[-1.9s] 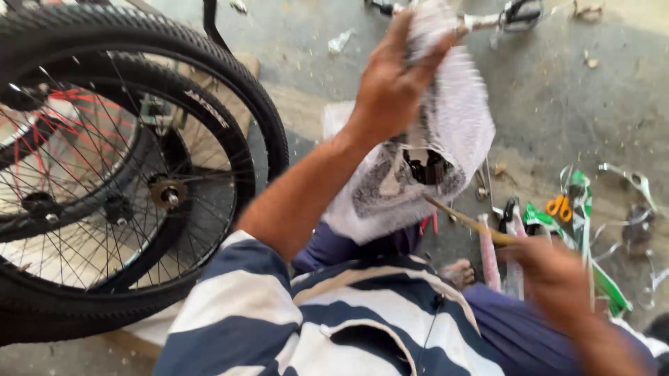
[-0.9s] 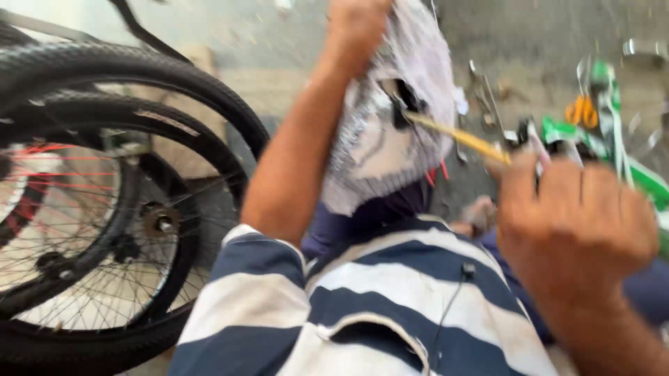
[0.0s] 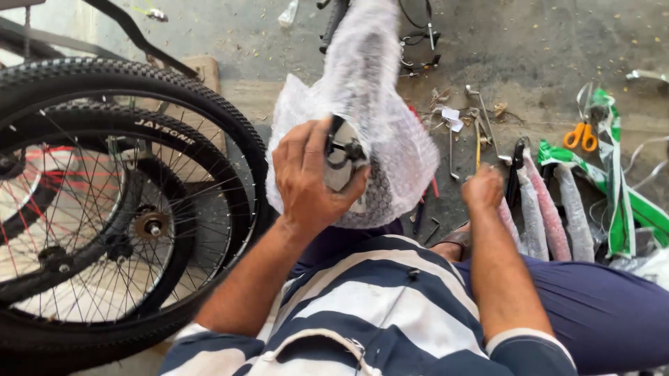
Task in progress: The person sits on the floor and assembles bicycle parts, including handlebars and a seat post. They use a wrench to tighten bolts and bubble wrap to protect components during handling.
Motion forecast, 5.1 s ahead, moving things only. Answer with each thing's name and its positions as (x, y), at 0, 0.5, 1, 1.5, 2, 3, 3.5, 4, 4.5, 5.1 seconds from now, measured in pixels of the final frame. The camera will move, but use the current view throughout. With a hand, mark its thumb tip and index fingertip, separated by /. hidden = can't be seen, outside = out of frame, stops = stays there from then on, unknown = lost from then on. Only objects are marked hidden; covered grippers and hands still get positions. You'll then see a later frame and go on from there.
bubble-wrapped bicycle saddle: (358, 136) (372, 132) (388, 126) (395, 127) (390, 131) (341, 127) (288, 134) (341, 127) (391, 120) (394, 123)
yellow screwdriver: (478, 155) (476, 171) stops
red-handled pliers: (430, 186) (502, 160) (633, 113) (483, 179) (499, 192) (430, 171) (433, 197) stops
black seat post: (515, 172) (515, 172) (515, 172) hidden hidden hidden (498, 182) (519, 149) (548, 114) (454, 123)
left hand: (371, 167)/(333, 115) (386, 179)/(344, 142) (403, 173)/(360, 141) (408, 177)/(371, 144) (400, 176)/(360, 143) (334, 172)/(290, 141) (284, 176)/(254, 162) (345, 170)/(329, 153) (409, 148)/(377, 102) (421, 149)/(405, 104)
right hand: (468, 161)/(481, 153) (421, 163)/(438, 165) (566, 104)/(632, 66) (501, 156)/(527, 132) (492, 190)/(525, 166) (422, 188)/(442, 163) (499, 155)/(503, 156) (533, 124)/(561, 129) (555, 144)/(555, 102) (473, 139)/(479, 122)

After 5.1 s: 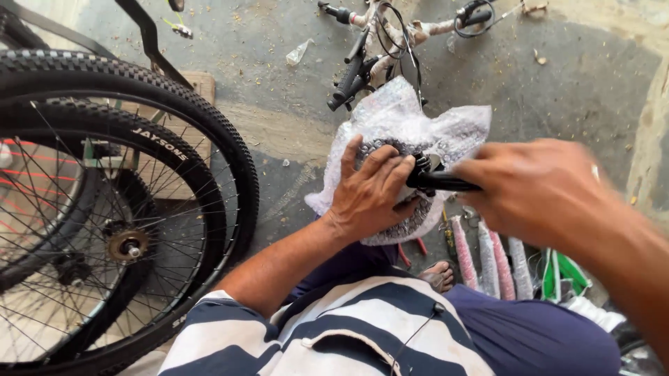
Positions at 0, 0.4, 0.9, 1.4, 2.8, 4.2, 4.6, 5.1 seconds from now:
bubble-wrapped bicycle saddle: (397, 172) (395, 173) (386, 180) (384, 187) (384, 228) (379, 219) (377, 228) (374, 232)
black seat post: (455, 182) (465, 183) (395, 113) (368, 128) (399, 180) (371, 178) (383, 201) (396, 206)
silver offset ring wrench: (458, 178) (458, 178) (458, 178) (450, 174) (428, 249) (462, 238) (528, 223) (471, 195)
left hand: (417, 198)/(411, 158) (412, 200)/(410, 158) (406, 113)/(412, 111) (397, 170)/(378, 151) (415, 195)/(419, 150) (394, 181)/(391, 144) (401, 256)/(386, 206) (388, 261)/(390, 193)
right hand: (475, 198)/(474, 184) (447, 156)/(459, 116) (500, 79)/(494, 57) (444, 175)/(456, 169) (414, 262)/(406, 247) (452, 236)/(446, 236) (454, 265)/(460, 249) (445, 259)/(449, 253)

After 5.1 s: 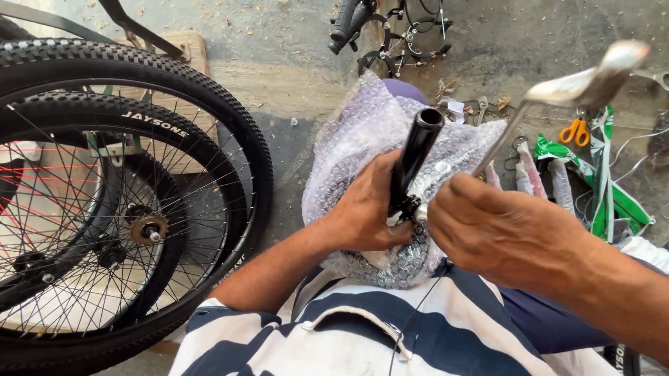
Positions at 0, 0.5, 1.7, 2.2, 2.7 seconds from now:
bubble-wrapped bicycle saddle: (389, 193) (385, 192) (322, 135) (310, 111) (269, 200)
black seat post: (413, 162) (366, 172) (248, 102) (231, 53) (167, 195)
silver offset ring wrench: (504, 141) (527, 180) (590, 344) hidden hidden
left hand: (407, 221)/(403, 149) (395, 236)/(363, 163) (303, 163)/(282, 95) (283, 116)/(258, 53) (257, 238)/(200, 182)
right hand: (471, 215)/(476, 207) (537, 164)/(520, 170) (607, 330)/(618, 320) unknown

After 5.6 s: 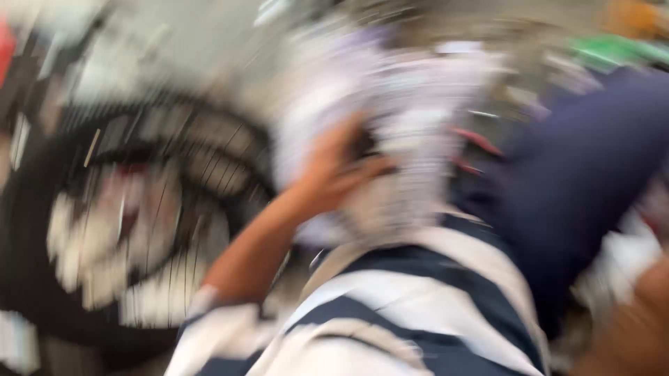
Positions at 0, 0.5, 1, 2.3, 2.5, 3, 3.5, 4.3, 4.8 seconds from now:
bubble-wrapped bicycle saddle: (387, 146) (488, 132) (591, 117) (337, 128) (367, 122) (348, 142) (349, 140) (360, 143) (358, 140)
black seat post: (361, 144) hidden hidden hidden (359, 68) (359, 68) (377, 68) (388, 74) (380, 80)
silver offset ring wrench: hidden (369, 226) (381, 226) (415, 74) (483, 26) (500, 103) (457, 83) (481, 102) (482, 76)
left hand: (382, 169)/(373, 142) (339, 212)/(338, 207) (388, 195)/(384, 207) (383, 27)/outside (383, 15)/outside (372, 36)/(388, 21) (389, 34)/(406, 20) (412, 42)/(418, 27) (397, 46)/(406, 33)

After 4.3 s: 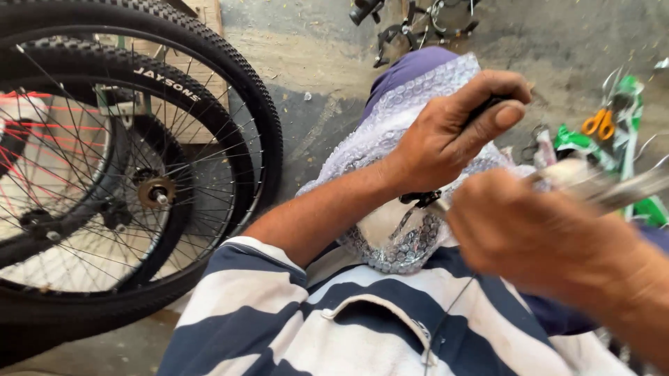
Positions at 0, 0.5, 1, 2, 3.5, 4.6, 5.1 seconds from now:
bubble-wrapped bicycle saddle: (406, 183) (410, 184) (414, 184) (414, 187) (415, 190) (461, 242) (417, 228)
black seat post: (465, 131) (458, 136) (476, 137) (458, 136) (483, 140) (500, 124) (481, 163)
silver offset ring wrench: (528, 188) (544, 170) (455, 242) (524, 213) (450, 227) (649, 214) (494, 244)
left hand: (511, 118)/(516, 102) (498, 117)/(504, 103) (516, 129)/(520, 112) (497, 121)/(503, 108) (533, 124)/(534, 109) (550, 141)/(509, 132) (533, 145)/(499, 164)
right hand: (491, 210)/(525, 218) (518, 198)/(533, 205) (482, 228)/(492, 226) (484, 233)/(499, 218) (480, 228)/(493, 229) (590, 244)/(650, 223) (489, 242)/(515, 249)

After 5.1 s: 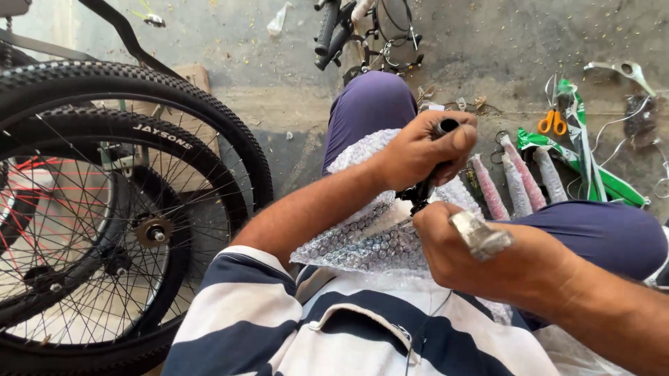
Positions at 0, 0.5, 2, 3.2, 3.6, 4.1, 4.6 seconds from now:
black seat post: (434, 157) (427, 181) (431, 163) (412, 192) (430, 169) (429, 199) (435, 172)
silver offset ring wrench: (460, 225) (477, 214) (458, 219) (465, 221) (520, 192) (505, 200) (489, 208)
left hand: (468, 131)/(452, 157) (463, 182)/(461, 182) (459, 138)/(460, 165) (454, 181)/(447, 198) (459, 137)/(452, 169) (462, 195)/(465, 195) (466, 144)/(456, 174)
right hand: (461, 229)/(484, 230) (462, 216)/(482, 192) (479, 216)/(491, 209) (466, 236)/(487, 205) (512, 190)/(531, 198) (480, 230)/(493, 206) (484, 201)/(506, 200)

